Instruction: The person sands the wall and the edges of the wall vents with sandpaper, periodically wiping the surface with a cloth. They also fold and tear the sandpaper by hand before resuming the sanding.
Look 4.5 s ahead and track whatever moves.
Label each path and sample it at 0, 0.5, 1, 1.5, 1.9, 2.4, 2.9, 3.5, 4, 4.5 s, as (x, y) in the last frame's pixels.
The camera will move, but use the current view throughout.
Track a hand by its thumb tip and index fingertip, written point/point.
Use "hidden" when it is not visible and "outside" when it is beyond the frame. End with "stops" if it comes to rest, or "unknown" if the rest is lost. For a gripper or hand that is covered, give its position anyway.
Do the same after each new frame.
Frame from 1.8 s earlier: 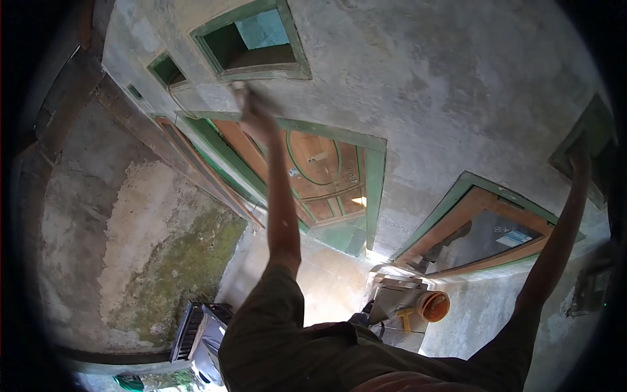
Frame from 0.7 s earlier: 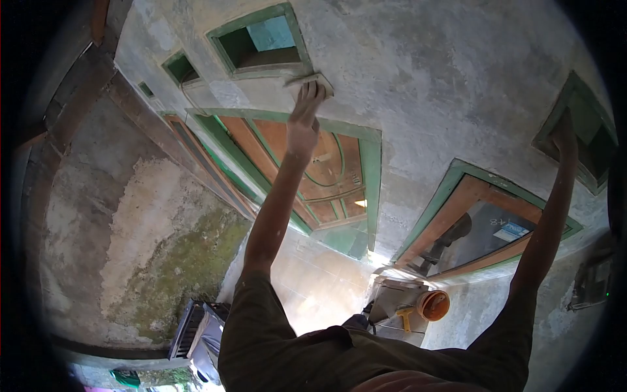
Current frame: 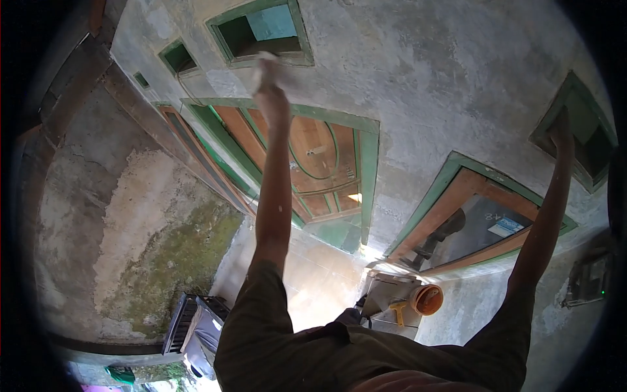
folded dusty sandpaper: (266, 67) (285, 63) (257, 66) (223, 80) (230, 84) (217, 94) (256, 83) (322, 134) (336, 75) (448, 194)
left hand: (272, 85)/(271, 61) (282, 84)/(288, 59) (261, 88)/(264, 65) (219, 83)/(218, 77) (232, 90)/(234, 86) (220, 97)/(217, 91) (261, 87)/(257, 76) (322, 152)/(323, 144) (332, 98)/(342, 74) (441, 190)/(447, 186)
right hand: (542, 115)/(547, 99) (540, 112)/(544, 97) (551, 119)/(555, 109) (565, 133)/(571, 123) (570, 137)/(575, 126) (572, 140)/(578, 126) (556, 120)/(561, 105) (539, 98)/(541, 87) (535, 103)/(537, 95) (538, 103)/(540, 97)

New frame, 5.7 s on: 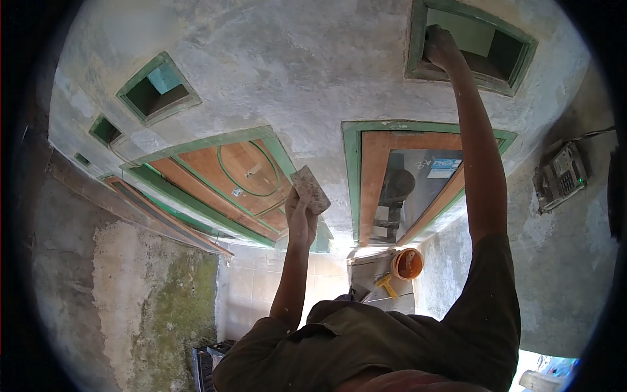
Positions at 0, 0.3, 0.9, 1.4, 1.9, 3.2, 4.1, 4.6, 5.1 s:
folded dusty sandpaper: (311, 189) (347, 188) (364, 194) (367, 131) (453, 156) (407, 167) (421, 130) (398, 133) (406, 136)
left hand: (304, 191)/(306, 179) (346, 193)/(343, 186) (365, 198)/(362, 186) (374, 149)/(370, 132) (434, 164)/(448, 148) (398, 172)/(403, 160) (312, 105)/(318, 93) (307, 105)/(314, 97) (311, 106)/(318, 100)
right hand: (416, 43)/(422, 39) (419, 42)/(420, 36) (420, 44)/(425, 45) (421, 45)/(423, 45) (423, 52)/(428, 50) (413, 178)/(415, 160) (415, 147)/(427, 132) (394, 145)/(404, 131) (397, 156)/(400, 138)

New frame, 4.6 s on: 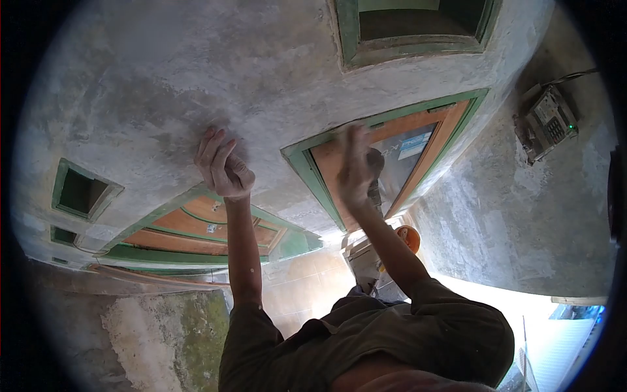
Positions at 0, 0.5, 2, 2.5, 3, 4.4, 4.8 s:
folded dusty sandpaper: (353, 134) (363, 134) (271, 196) (340, 201) (352, 220) (277, 274) (262, 272)
left hand: (228, 155)/(232, 140) (232, 154)/(239, 140) (232, 157)/(239, 141) (337, 206)/(335, 185) (359, 227)/(353, 213) (283, 276)/(278, 267) (270, 275)/(263, 265)
right hand: (352, 150)/(359, 131) (359, 159)/(356, 139) (293, 206)/(276, 193) (353, 215)/(347, 184) (378, 221)/(373, 201) outside (378, 4)/(383, 0)

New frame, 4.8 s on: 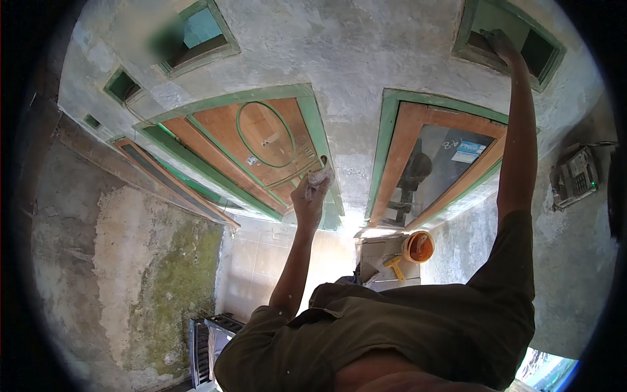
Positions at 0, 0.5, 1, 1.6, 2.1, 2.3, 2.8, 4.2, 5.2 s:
folded dusty sandpaper: (320, 176) (309, 128) (287, 22) outside outside outside outside (354, 89) (399, 149)
left hand: (327, 181)/(324, 171) (313, 140)/(312, 135) (284, 41)/(293, 23) (276, 11)/outside outside outside (292, 7)/outside (352, 104)/(364, 93) (387, 147)/(391, 137)
right hand: (481, 32)/(485, 32) (481, 32)/(487, 35) (481, 33)/(489, 38) (482, 32)/(489, 41) (481, 32)/(489, 39) (481, 32)/(489, 40) (479, 31)/(488, 38) (479, 31)/(485, 35) (495, 24)/(496, 29)

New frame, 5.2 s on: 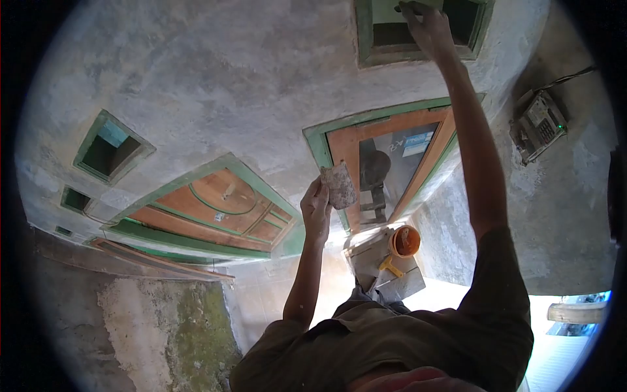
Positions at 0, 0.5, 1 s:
folded dusty sandpaper: (338, 185) (369, 196) (366, 196)
left hand: (325, 189)/(327, 174) (356, 192)/(350, 177) (370, 198)/(361, 187)
right hand: (401, 6)/(404, 10) (381, 190)/(377, 184) (427, 23)/(423, 17)

